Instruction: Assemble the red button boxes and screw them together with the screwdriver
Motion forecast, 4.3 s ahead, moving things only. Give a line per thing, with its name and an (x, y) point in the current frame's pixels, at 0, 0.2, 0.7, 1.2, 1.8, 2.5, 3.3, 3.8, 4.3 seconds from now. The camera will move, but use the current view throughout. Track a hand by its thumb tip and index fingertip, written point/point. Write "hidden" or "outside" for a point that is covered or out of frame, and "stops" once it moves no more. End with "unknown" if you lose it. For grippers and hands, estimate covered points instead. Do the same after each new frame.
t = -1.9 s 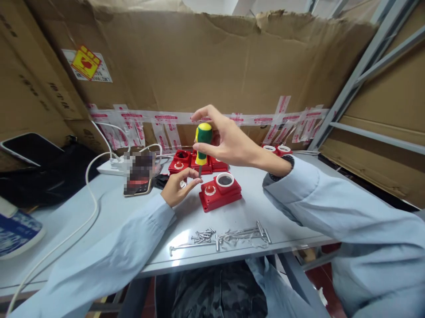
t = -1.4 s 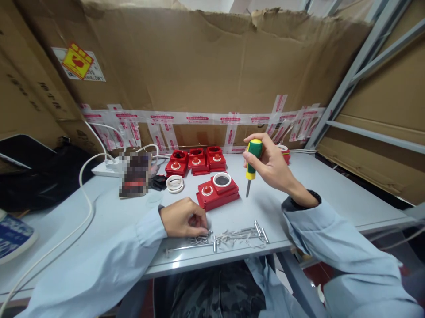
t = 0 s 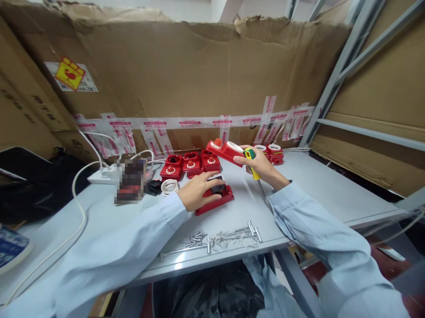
green and yellow screwdriver: (253, 165) (253, 165) (251, 166) (251, 166) (249, 167) (232, 177) (234, 182) (228, 189) (227, 186)
red button box cover: (226, 152) (226, 152) (224, 155) (223, 156) (222, 157) (208, 184) (217, 187) (211, 191) (208, 185)
white plastic ring: (235, 148) (234, 148) (232, 149) (231, 150) (230, 152) (211, 181) (205, 188) (200, 190) (199, 182)
round black insert: (218, 185) (214, 186) (151, 186) stops
left hand: (219, 195)/(225, 184) (221, 186)/(226, 182) (151, 179)/(154, 175) (157, 181)/(161, 176) (153, 209)/(156, 206) (210, 195)/(210, 167) (205, 201)/(208, 173) (199, 199)/(203, 175) (199, 195)/(203, 169)
right hand: (234, 158)/(235, 151) (233, 159)/(235, 151) (231, 161)/(233, 153) (231, 161)/(233, 154) (229, 163)/(231, 154) (218, 198)/(214, 171) (213, 212)/(219, 167) (205, 215)/(215, 168) (208, 203)/(211, 166)

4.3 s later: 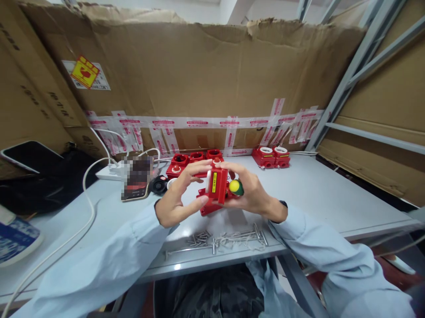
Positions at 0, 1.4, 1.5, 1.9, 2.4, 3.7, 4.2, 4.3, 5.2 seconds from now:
green and yellow screwdriver: (236, 188) (236, 191) (237, 188) (236, 192) (238, 191) (244, 174) (239, 177) (240, 179) (224, 203)
red button box cover: (217, 186) (221, 189) (222, 186) (219, 192) (217, 179) (227, 171) (218, 183) (218, 185) (224, 187)
white plastic ring: (208, 183) (210, 186) (212, 185) (208, 188) (196, 185) (177, 186) stops
left hand: (208, 196)/(212, 170) (206, 193)/(209, 177) (209, 203)/(212, 175) (208, 199)/(208, 179) (197, 171)/(199, 190) (207, 203)/(209, 172) (209, 199)/(207, 172) (209, 200)/(207, 174) (207, 204)/(211, 188)
right hand: (216, 204)/(221, 168) (218, 210)/(219, 173) (218, 211)/(221, 170) (218, 212)/(219, 175) (224, 192)/(211, 194) (224, 189)/(231, 158) (226, 191)/(225, 170) (228, 194)/(225, 172) (217, 208)/(214, 194)

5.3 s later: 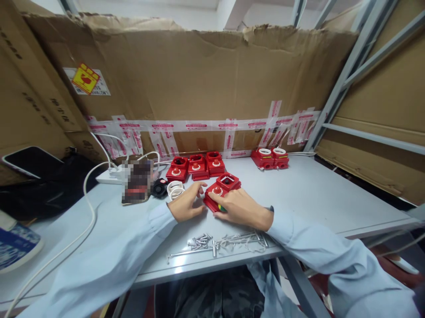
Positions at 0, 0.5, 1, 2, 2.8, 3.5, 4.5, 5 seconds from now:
green and yellow screwdriver: (222, 208) (236, 195) (245, 171) (267, 155) (225, 187) (254, 178) (227, 186) (226, 185)
red button box cover: (222, 188) (234, 182) (234, 162) (230, 160) stops
red button box base plate: (212, 204) (228, 198) (235, 175) (230, 171) stops
red button box with white ring: (263, 158) (263, 158) (263, 158) (260, 160) (209, 198) (198, 193) (198, 188) (200, 190)
left hand: (205, 207)/(208, 189) (207, 210)/(213, 191) (206, 211)/(211, 195) (204, 211)/(210, 199) (209, 213)/(212, 182) (197, 207)/(197, 179) (201, 201)/(198, 174) (204, 202)/(201, 177)
right hand: (215, 212)/(213, 197) (234, 199)/(230, 192) (242, 172)/(234, 166) (260, 158)/(266, 154) (217, 207)/(210, 186) (247, 171)/(258, 174) (218, 196)/(231, 200) (222, 196)/(225, 197)

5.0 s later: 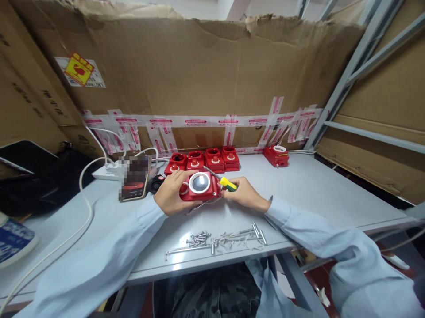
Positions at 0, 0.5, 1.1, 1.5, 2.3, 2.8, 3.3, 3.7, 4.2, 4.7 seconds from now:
green and yellow screwdriver: (226, 183) (221, 189) (215, 198) (240, 202) (244, 185) (250, 164) (237, 169) (239, 176) (238, 172) (229, 171)
red button box with white ring: (199, 187) (191, 184) (184, 177) (192, 184) (206, 196) stops
left hand: (203, 199)/(200, 174) (194, 196)/(189, 172) (188, 188)/(180, 166) (194, 195)/(188, 172) (206, 207)/(204, 181) (185, 214)/(192, 183) (208, 208)/(212, 182) stops
right hand: (222, 193)/(224, 195) (223, 196)/(219, 190) (222, 202)/(216, 200) (248, 208)/(241, 208) (248, 197)/(243, 182) (240, 162)/(246, 164) (228, 170)/(238, 167) (230, 170)/(237, 163) (229, 165)/(236, 161) (214, 156)/(234, 159)

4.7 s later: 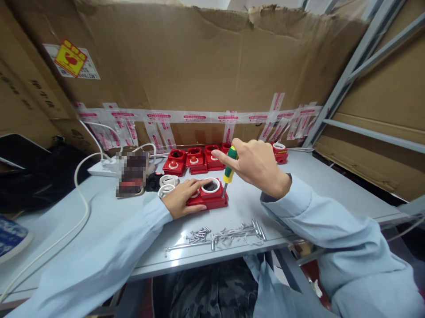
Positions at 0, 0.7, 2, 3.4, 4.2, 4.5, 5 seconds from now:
left hand: (206, 206)/(211, 180) (205, 206)/(211, 180) (205, 206)/(211, 180) (205, 206)/(211, 181) (205, 206)/(211, 180) (209, 202)/(214, 179) (223, 196)/(224, 189)
right hand: (215, 152)/(234, 155) (211, 165)/(227, 161) (221, 163)/(215, 150) (223, 173)/(214, 154) (224, 169)/(222, 159) (232, 174)/(222, 154) (237, 175)/(224, 154)

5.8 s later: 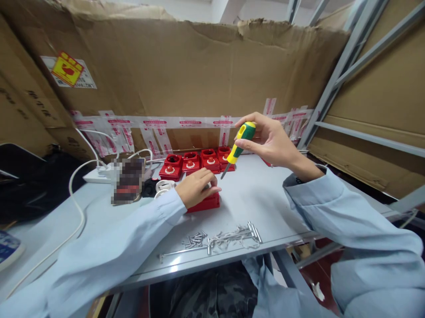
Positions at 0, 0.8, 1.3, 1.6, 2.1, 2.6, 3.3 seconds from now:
green and yellow screwdriver: (238, 147) (231, 162) (229, 162) (231, 160) (222, 158) stops
small silver screw: (218, 190) (208, 234) hidden hidden hidden hidden hidden
left hand: (220, 187)/(213, 188) (209, 238)/(206, 239) (205, 225)/(213, 228) (199, 227)/(207, 230) (200, 204)/(200, 178) stops
right hand: (236, 144)/(237, 128) (228, 163)/(228, 147) (226, 163)/(226, 148) (228, 162)/(231, 147) (218, 155)/(219, 143) (209, 154)/(216, 146) (212, 151)/(217, 146)

